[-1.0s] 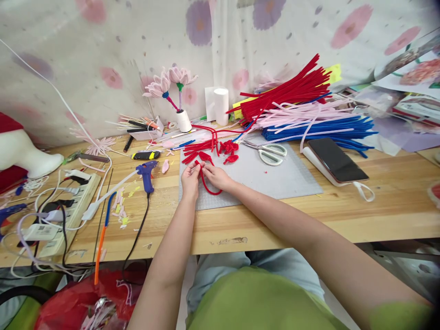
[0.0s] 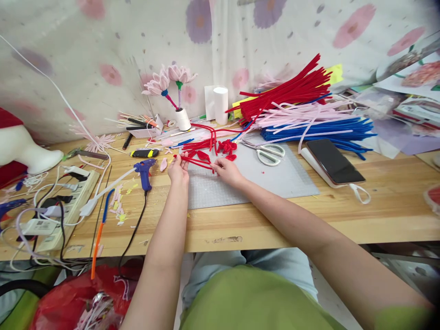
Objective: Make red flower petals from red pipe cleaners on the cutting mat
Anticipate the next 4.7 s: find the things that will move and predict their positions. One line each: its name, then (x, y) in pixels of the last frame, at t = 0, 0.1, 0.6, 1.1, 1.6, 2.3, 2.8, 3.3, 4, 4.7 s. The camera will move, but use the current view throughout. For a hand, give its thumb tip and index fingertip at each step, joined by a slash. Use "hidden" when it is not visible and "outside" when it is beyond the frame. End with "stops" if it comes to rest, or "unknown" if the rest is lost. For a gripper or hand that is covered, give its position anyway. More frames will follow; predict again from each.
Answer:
red pipe cleaner: (198, 163) (199, 163) (199, 160) (198, 158) (190, 163) (201, 164) (210, 173) (206, 180) (205, 176) (191, 171)
red pipe cleaner petal: (203, 157) (203, 157) (203, 157) (203, 157) (203, 157) (203, 157) (215, 161) (215, 165) (210, 157) (210, 157)
left hand: (179, 155)/(180, 155) (180, 154)/(181, 154) (180, 149)/(181, 149) (179, 149)/(180, 148) (175, 153)/(175, 152) (200, 149)/(200, 150) (221, 167)/(219, 167) (221, 170)/(220, 172) (215, 163)/(213, 160) (191, 157)/(193, 153)
right hand: (210, 164)/(215, 171) (212, 164)/(215, 171) (212, 168)/(213, 164) (212, 165)/(214, 167) (208, 171)/(210, 169) (206, 165)/(207, 161) (217, 152)/(221, 160) (215, 156)/(222, 160) (233, 145)/(233, 155) (247, 149)/(245, 157)

